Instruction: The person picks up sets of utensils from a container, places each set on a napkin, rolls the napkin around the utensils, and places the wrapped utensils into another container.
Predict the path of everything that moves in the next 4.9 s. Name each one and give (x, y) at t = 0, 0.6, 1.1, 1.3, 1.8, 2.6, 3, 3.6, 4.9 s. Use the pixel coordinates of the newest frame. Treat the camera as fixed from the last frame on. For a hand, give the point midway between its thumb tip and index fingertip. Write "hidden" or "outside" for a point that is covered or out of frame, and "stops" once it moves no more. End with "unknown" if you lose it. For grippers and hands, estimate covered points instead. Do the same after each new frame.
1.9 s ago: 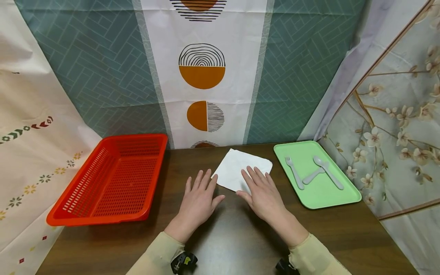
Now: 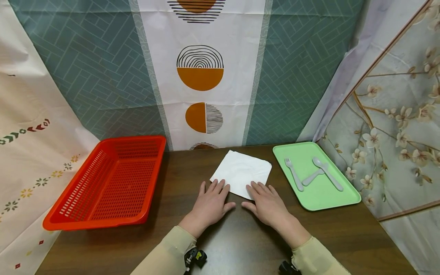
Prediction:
white paper napkin: (241, 173) (241, 174) (240, 176) (239, 177) (237, 182) (236, 184) (236, 185) (232, 189) (227, 195)
left hand: (230, 196) (229, 198) (227, 200) (226, 201) (222, 204) (226, 197) (227, 197) (221, 201) (215, 210)
right hand: (244, 196) (244, 199) (242, 202) (241, 203) (238, 209) (241, 191) (242, 193) (237, 200) (231, 208)

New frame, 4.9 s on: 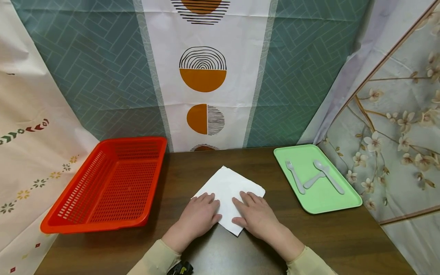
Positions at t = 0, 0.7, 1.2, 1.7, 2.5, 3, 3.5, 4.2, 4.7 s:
right hand: (232, 210) (232, 212) (232, 212) (237, 205) (253, 189) (264, 182) (274, 179) (287, 176) (293, 179)

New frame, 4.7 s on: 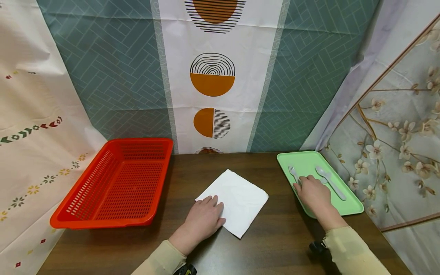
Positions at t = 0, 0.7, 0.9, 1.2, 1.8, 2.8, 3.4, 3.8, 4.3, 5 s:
gray plastic fork: (297, 179) (296, 180) (296, 180) (297, 180) (296, 180) (293, 178) (287, 175) (282, 173) (274, 175) (262, 178)
right hand: (296, 183) (298, 188) (298, 188) (298, 187) (297, 186) (294, 180) (287, 177) (283, 177) (274, 179) (262, 182)

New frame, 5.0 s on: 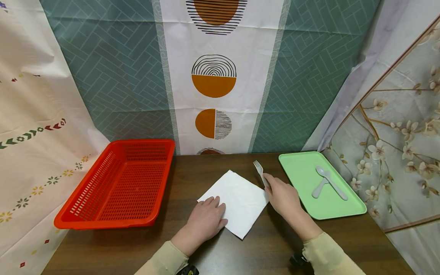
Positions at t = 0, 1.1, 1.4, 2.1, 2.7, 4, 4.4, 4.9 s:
gray plastic fork: (263, 178) (244, 182) (238, 184) (232, 187) stops
right hand: (264, 182) (243, 188) (236, 190) (230, 193) (227, 193) (228, 199) stops

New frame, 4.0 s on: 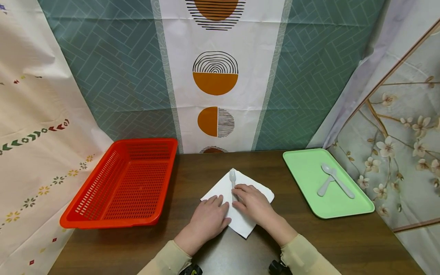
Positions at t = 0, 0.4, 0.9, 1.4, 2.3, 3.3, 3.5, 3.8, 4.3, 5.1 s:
right hand: (231, 198) (232, 199) (232, 199) (232, 199) (234, 197) (249, 190) (252, 190) unknown

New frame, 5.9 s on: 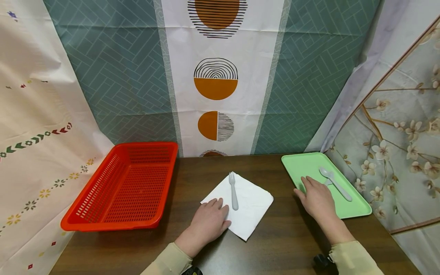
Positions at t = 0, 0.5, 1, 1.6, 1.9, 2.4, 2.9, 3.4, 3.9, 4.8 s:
gray plastic spoon and knife: (332, 182) (332, 182) (332, 182) (332, 182) (332, 182) (331, 180) (320, 179) (313, 180) stops
right hand: (297, 185) (305, 185) (311, 188) (315, 189) (316, 191) (316, 189) (317, 192) (318, 193) (316, 184) (320, 187)

